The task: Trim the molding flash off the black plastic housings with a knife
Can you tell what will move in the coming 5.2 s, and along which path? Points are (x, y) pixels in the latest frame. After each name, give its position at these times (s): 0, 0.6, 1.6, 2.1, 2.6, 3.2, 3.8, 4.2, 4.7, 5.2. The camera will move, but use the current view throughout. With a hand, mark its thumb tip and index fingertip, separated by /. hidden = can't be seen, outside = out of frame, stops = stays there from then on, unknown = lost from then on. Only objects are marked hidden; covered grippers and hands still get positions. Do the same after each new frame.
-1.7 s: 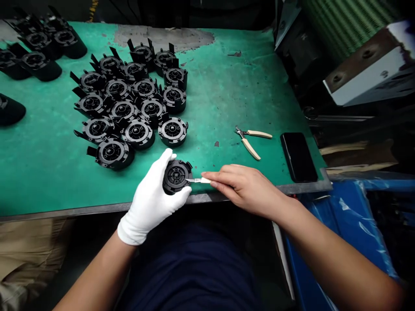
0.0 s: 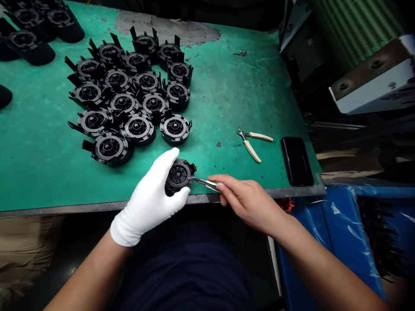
black plastic housing: (179, 175) (181, 174) (184, 175) (178, 180) (178, 182) (182, 182) (154, 175) (156, 173) (155, 175) (174, 217)
small trimming knife: (209, 184) (198, 186) (199, 183) (192, 211) (182, 247) (205, 223) (193, 179) (198, 155) (192, 160) (204, 219)
left hand: (188, 189)/(180, 152) (191, 187)/(185, 147) (190, 190)/(192, 150) (193, 191)/(169, 159) (195, 192)/(162, 157) (197, 191)/(172, 163) (168, 188)/(140, 151) (170, 182)/(146, 150) (170, 183)/(148, 151) (157, 199)/(167, 178)
right hand: (217, 186)/(207, 180) (211, 190)/(201, 183) (208, 186)/(201, 188) (195, 209)/(188, 223) (180, 234)/(174, 255) (205, 225)/(197, 244) (201, 186)/(191, 175) (202, 164)/(196, 155) (198, 166)/(192, 158) (184, 235)/(183, 199)

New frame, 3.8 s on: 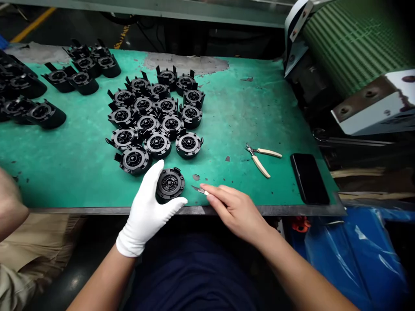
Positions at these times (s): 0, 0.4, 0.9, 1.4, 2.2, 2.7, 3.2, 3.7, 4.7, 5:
black plastic housing: (170, 185) (172, 183) (171, 184) (187, 224) (188, 215) (188, 213) (187, 219) (201, 239) (179, 219) (180, 219)
small trimming knife: (204, 191) (209, 168) (203, 173) (214, 228) (199, 220) (198, 219) (205, 230) (215, 217) (194, 219) (193, 219)
left hand: (181, 197)/(160, 164) (183, 192)/(165, 163) (183, 193)/(166, 164) (174, 206)/(182, 188) (186, 215)/(186, 201) (186, 217)/(187, 203) (185, 218)/(185, 204) (218, 272)/(199, 200) (186, 224)/(188, 211) (186, 223)/(189, 213)
right hand: (212, 197)/(202, 187) (213, 177)/(207, 169) (209, 179)/(203, 171) (195, 242)/(195, 208) (203, 220)/(206, 238) (202, 219)/(210, 235) (198, 238)/(198, 211) (208, 217)/(194, 225) (201, 223)/(191, 230) (199, 222)/(192, 231)

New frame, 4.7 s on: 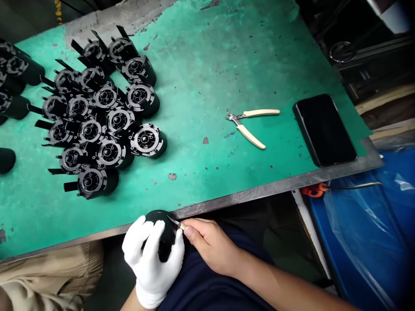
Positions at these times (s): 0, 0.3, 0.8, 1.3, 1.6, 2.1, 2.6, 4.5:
black plastic housing: (160, 232) (161, 231) (162, 231) (160, 230) (162, 233) (162, 234) (162, 236) (137, 271)
small trimming knife: (180, 225) (180, 223) (182, 221) (181, 223) (181, 220) (181, 221) (179, 224) (187, 252)
left hand: (174, 229)/(165, 223) (174, 229)/(166, 225) (174, 227)/(166, 229) (173, 226)/(167, 229) (175, 228)/(166, 232) (175, 229)/(165, 232) (174, 232)/(171, 234) unknown
right hand: (186, 228)/(179, 236) (186, 226)/(181, 236) (187, 223)/(194, 237) (186, 223)/(190, 239) (186, 222)/(193, 238) (185, 223)/(187, 237) (186, 226)/(182, 235) (163, 275)/(171, 271)

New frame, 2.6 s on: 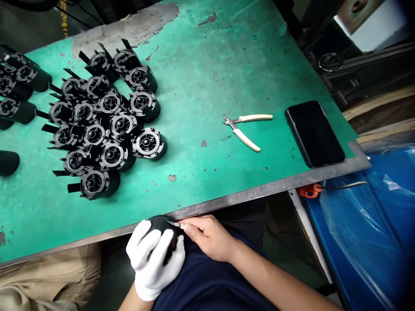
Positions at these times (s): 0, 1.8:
black plastic housing: (162, 236) (139, 267)
small trimming knife: (179, 225) (187, 247)
right hand: (185, 226)/(181, 235) (164, 268)/(171, 267)

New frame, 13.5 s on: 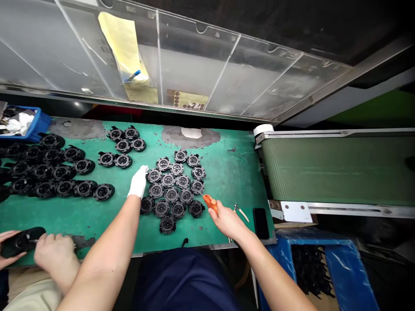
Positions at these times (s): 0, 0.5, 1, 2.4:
orange air blow gun: (211, 204) (179, 195) (179, 210) (208, 190)
right hand: (211, 209)/(214, 208) (180, 199)/(184, 197) (181, 214)/(185, 213) (208, 193)/(211, 195)

